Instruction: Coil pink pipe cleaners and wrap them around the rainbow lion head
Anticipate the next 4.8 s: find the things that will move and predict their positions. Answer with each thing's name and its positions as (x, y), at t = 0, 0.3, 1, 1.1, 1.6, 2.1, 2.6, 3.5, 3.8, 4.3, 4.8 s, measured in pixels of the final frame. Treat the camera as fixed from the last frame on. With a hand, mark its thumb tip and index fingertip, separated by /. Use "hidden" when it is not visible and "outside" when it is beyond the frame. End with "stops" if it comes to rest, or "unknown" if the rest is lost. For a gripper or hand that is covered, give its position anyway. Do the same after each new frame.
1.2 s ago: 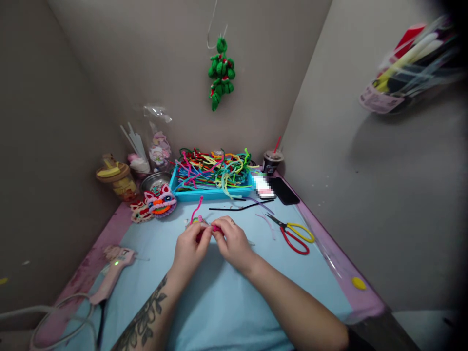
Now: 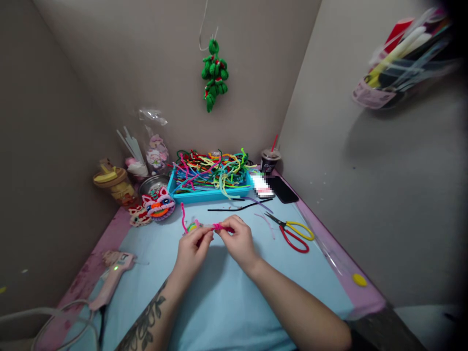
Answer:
pink pipe cleaner: (216, 227) (216, 229) (213, 238) (214, 236) (215, 227) (215, 227) (216, 228) (217, 231) (216, 234) (208, 231) (205, 228)
thin coiling rod: (213, 228) (212, 229) (215, 228) (215, 228) (217, 227) (216, 227) (223, 229) (229, 234) (226, 236) (218, 232) (218, 229)
left hand: (211, 234)/(214, 235) (213, 234)/(214, 235) (209, 237)/(213, 240) (208, 236)/(214, 236) (208, 235)/(213, 231) (207, 236)/(212, 231) (209, 236)/(214, 231) (215, 235)/(219, 232) (209, 231)/(212, 242) (198, 227)/(203, 227) (190, 225)/(195, 225)
right hand: (221, 228)/(220, 232) (222, 229)/(222, 236) (214, 235)/(217, 250) (214, 233)/(216, 246) (218, 227)/(219, 234) (220, 228)/(218, 232) (221, 228)/(219, 230) (225, 231)/(227, 236) (221, 235)/(219, 234) (222, 228)/(214, 225) (219, 234)/(212, 229)

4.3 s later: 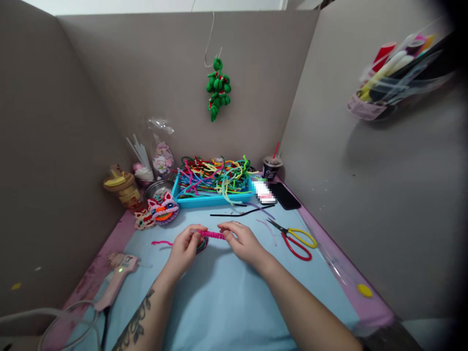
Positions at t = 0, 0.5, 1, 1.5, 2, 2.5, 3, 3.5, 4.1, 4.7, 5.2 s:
pink pipe cleaner: (211, 234) (208, 232) (209, 233) (209, 232) (213, 236) (215, 231) (216, 234) (199, 226) (203, 228) (208, 230) (205, 232)
left hand: (201, 230)/(206, 230) (193, 228)/(198, 228) (201, 229)/(205, 230) (202, 228)/(207, 231) (208, 238)/(213, 233) (208, 235)/(211, 234) (213, 238)/(214, 238) (187, 223)/(189, 224) (191, 224)/(195, 220) (200, 227)/(203, 226) (205, 232)/(205, 235)
right hand: (224, 232)/(217, 228) (221, 238)/(215, 233) (219, 236)/(213, 233) (218, 236)/(214, 232) (216, 236)/(216, 250) (221, 233)/(220, 237) (222, 234)/(223, 243) (218, 237)/(218, 225) (223, 233)/(219, 237) (219, 235)/(213, 227) (218, 237)/(214, 240)

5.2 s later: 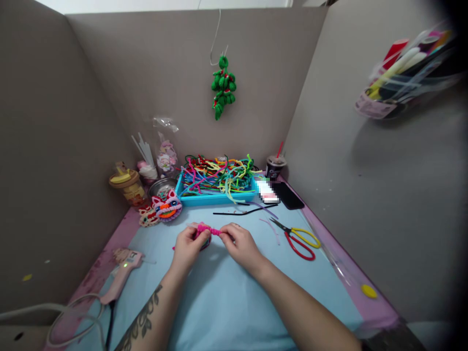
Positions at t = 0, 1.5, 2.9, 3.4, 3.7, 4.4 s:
pink pipe cleaner: (209, 230) (217, 232) (220, 234) (217, 237) (218, 232) (221, 234)
thin coiling rod: (218, 233) (219, 233) (230, 238) (220, 237) (220, 233) (232, 236)
left hand: (209, 230)/(209, 233) (216, 238)/(216, 239) (217, 232)/(217, 239) (216, 235)/(220, 238) (213, 233)/(217, 232) (218, 236)/(222, 236)
right hand: (222, 235)/(218, 238) (216, 237)/(216, 230) (224, 235)/(224, 240) (217, 237)/(220, 249) (221, 235)/(221, 239) (225, 232)/(226, 241)

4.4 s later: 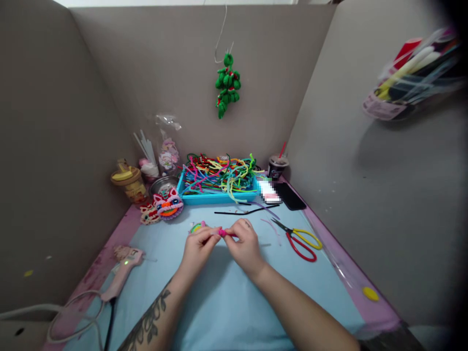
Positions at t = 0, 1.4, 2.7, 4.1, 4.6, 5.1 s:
pink pipe cleaner: (222, 233) (220, 230) (227, 231) (218, 233) (218, 232) (205, 223)
thin coiling rod: (234, 236) (224, 233) (229, 231) (222, 233) (221, 233) (223, 228)
left hand: (219, 235)/(223, 235) (220, 232)/(218, 237) (223, 240)/(223, 238) (218, 235)/(219, 234) (216, 234)/(216, 233) (194, 219)/(190, 218)
right hand: (226, 231)/(227, 240) (223, 234)/(218, 236) (230, 230)/(232, 235) (221, 235)/(219, 236) (221, 236)/(219, 233) (227, 234)/(221, 229)

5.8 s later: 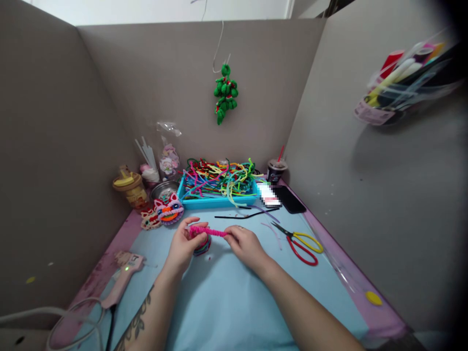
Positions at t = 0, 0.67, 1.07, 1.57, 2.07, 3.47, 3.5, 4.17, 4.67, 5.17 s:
pink pipe cleaner: (208, 231) (208, 235) (215, 233) (216, 236) (215, 230) (220, 241) (220, 241) (214, 232) (215, 231) (219, 245)
thin coiling rod: (222, 234) (218, 238) (219, 235) (221, 237) (236, 227) (222, 241) (222, 241) (220, 233) (217, 230) (218, 243)
left hand: (207, 233)/(198, 221) (211, 233)/(199, 224) (216, 235)/(209, 225) (214, 237)/(212, 228) (204, 236)/(204, 231) (215, 244)/(219, 241) (215, 244)/(220, 241) (210, 236)/(207, 221) (205, 229)/(207, 233) (212, 236)/(215, 241)
right hand: (226, 236)/(223, 237) (218, 247)/(215, 233) (223, 240)/(218, 232) (225, 239)/(219, 238) (244, 225)/(239, 228) (225, 242)/(223, 243) (225, 242)/(223, 244) (226, 236)/(221, 235) (227, 235)/(222, 238) (220, 240)/(215, 252)

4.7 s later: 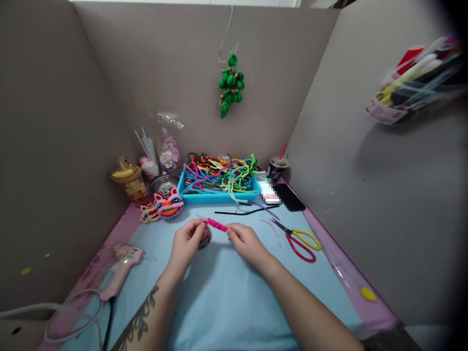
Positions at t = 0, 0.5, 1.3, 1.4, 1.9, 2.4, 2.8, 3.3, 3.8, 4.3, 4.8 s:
pink pipe cleaner: (216, 225) (221, 240) (229, 231) (228, 232) (219, 237) (221, 229) (227, 231) (226, 235) (222, 240) (222, 230) (225, 233)
thin coiling rod: (218, 225) (219, 238) (223, 229) (223, 230) (219, 236) (219, 228) (223, 230) (224, 234) (220, 238) (220, 229) (223, 232)
left hand: (207, 223)/(208, 228) (214, 230)/(217, 236) (221, 233)/(224, 237) (221, 233)/(223, 239) (214, 229)/(217, 238) (215, 231)/(219, 232) (215, 232)/(220, 231) (219, 231)/(221, 236) (216, 232)/(220, 233) (218, 232)/(220, 237) (219, 231)/(222, 231)
right hand: (228, 230)/(223, 233) (222, 235)/(217, 246) (228, 232)/(232, 236) (229, 232)/(233, 237) (218, 235)/(220, 244) (223, 233)/(225, 238) (224, 234)/(231, 235) (225, 236)/(231, 236) (222, 236)/(220, 249) (224, 234)/(228, 238) (228, 233)/(230, 239)

